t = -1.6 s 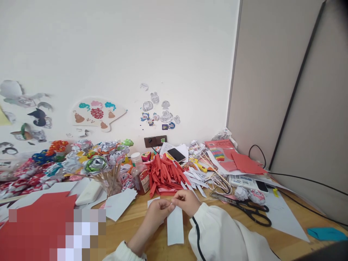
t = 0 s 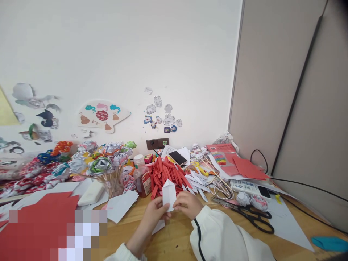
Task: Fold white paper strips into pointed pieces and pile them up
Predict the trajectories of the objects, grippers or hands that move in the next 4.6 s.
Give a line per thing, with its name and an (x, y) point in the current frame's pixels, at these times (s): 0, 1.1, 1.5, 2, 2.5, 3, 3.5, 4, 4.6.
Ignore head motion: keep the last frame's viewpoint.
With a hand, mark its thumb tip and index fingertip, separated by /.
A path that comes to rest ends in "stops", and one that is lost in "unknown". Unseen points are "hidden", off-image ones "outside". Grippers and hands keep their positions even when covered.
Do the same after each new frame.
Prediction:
white paper strip: (169, 196) (172, 195) (172, 194) (172, 193) (171, 192) (169, 192) (167, 193) (171, 204) (173, 201)
left hand: (173, 204)/(170, 203) (177, 207)/(173, 206) (175, 207)/(172, 198) (171, 207)/(173, 208) (173, 201)/(169, 200) (171, 201)/(167, 203) (174, 201)/(170, 199) (165, 195)/(164, 192) (168, 199)/(168, 198)
right hand: (174, 209)/(172, 208) (175, 202)/(175, 200) (177, 202)/(175, 195) (177, 202)/(175, 196) (176, 203)/(174, 197) (172, 206)/(173, 196) (172, 206)/(173, 192) (182, 206)/(175, 194) (179, 197)/(179, 194)

